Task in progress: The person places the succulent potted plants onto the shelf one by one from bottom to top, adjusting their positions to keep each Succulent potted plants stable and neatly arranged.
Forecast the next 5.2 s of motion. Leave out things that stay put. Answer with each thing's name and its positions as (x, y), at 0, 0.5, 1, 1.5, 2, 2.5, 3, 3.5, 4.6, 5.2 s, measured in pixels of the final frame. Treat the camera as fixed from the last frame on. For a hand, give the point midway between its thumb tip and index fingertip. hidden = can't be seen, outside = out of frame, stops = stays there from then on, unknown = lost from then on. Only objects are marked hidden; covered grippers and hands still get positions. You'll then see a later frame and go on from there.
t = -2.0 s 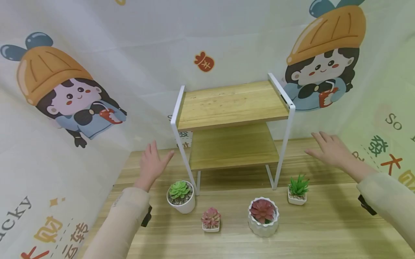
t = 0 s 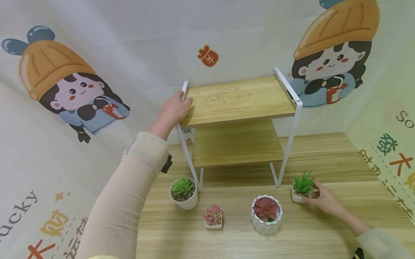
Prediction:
spiky green succulent in square white pot: (302, 189) (302, 189) (301, 188) (297, 186) (287, 176) (267, 166) (244, 154) (225, 146) (205, 143) (205, 143)
right hand: (292, 187) (292, 188) (291, 189) (288, 185) (281, 176) (261, 167) (239, 154) (222, 147) (203, 144) (215, 142)

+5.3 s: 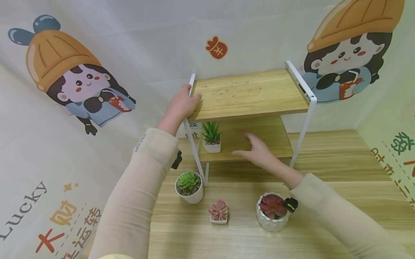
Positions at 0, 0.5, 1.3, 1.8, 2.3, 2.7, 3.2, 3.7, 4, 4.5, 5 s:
pink succulent in square white pot: (219, 212) (219, 212) (219, 212) (219, 212) (219, 212) (221, 213) (227, 209) (246, 174) (255, 160) (257, 141) (258, 140)
right hand: (230, 141) (263, 184) (224, 215) (219, 209) (216, 207) (216, 208) (223, 204) (241, 170) (249, 156) (252, 139) (253, 137)

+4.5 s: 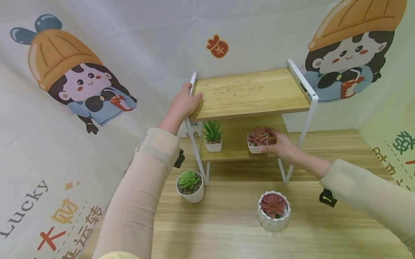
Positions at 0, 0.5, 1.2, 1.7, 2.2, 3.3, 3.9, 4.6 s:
right hand: (253, 138) (254, 136) (255, 136) (262, 154) (263, 198) (265, 201) (264, 202) (264, 199)

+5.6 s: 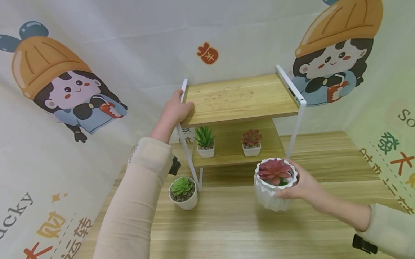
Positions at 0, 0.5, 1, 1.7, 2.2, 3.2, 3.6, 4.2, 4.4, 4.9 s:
red succulent in ribbed white pot: (275, 184) (275, 159) (271, 133) (259, 97) (260, 92) (264, 86) stops
right hand: (265, 173) (263, 150) (263, 124) (249, 91) (248, 86) (257, 81) (257, 81) (280, 61) (283, 69) (279, 77)

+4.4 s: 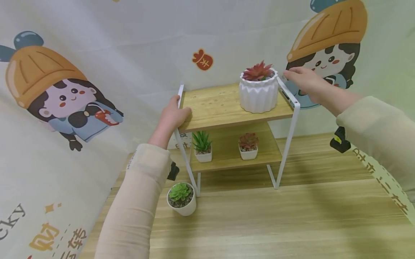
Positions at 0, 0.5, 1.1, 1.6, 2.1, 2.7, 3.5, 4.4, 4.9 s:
green rosette succulent in round white pot: (182, 199) (182, 199) (182, 199) (182, 199) (182, 198) (182, 198) (182, 197) (183, 204) (190, 192)
left hand: (179, 105) (180, 105) (170, 106) (170, 180) (176, 198) (177, 194) (179, 193) (180, 198) (185, 185)
right hand: (276, 73) (272, 81) (270, 82) (270, 86) (268, 79) (266, 79) unknown

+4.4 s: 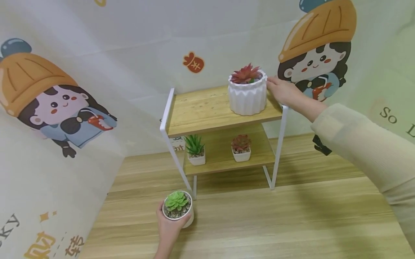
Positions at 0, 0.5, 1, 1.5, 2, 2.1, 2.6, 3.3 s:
green rosette succulent in round white pot: (178, 208) (184, 196) (186, 161) (181, 118) (184, 99) (185, 95) (185, 96) (185, 98)
left hand: (175, 201) (179, 189) (179, 155) (174, 114) (176, 94) (177, 91) unknown

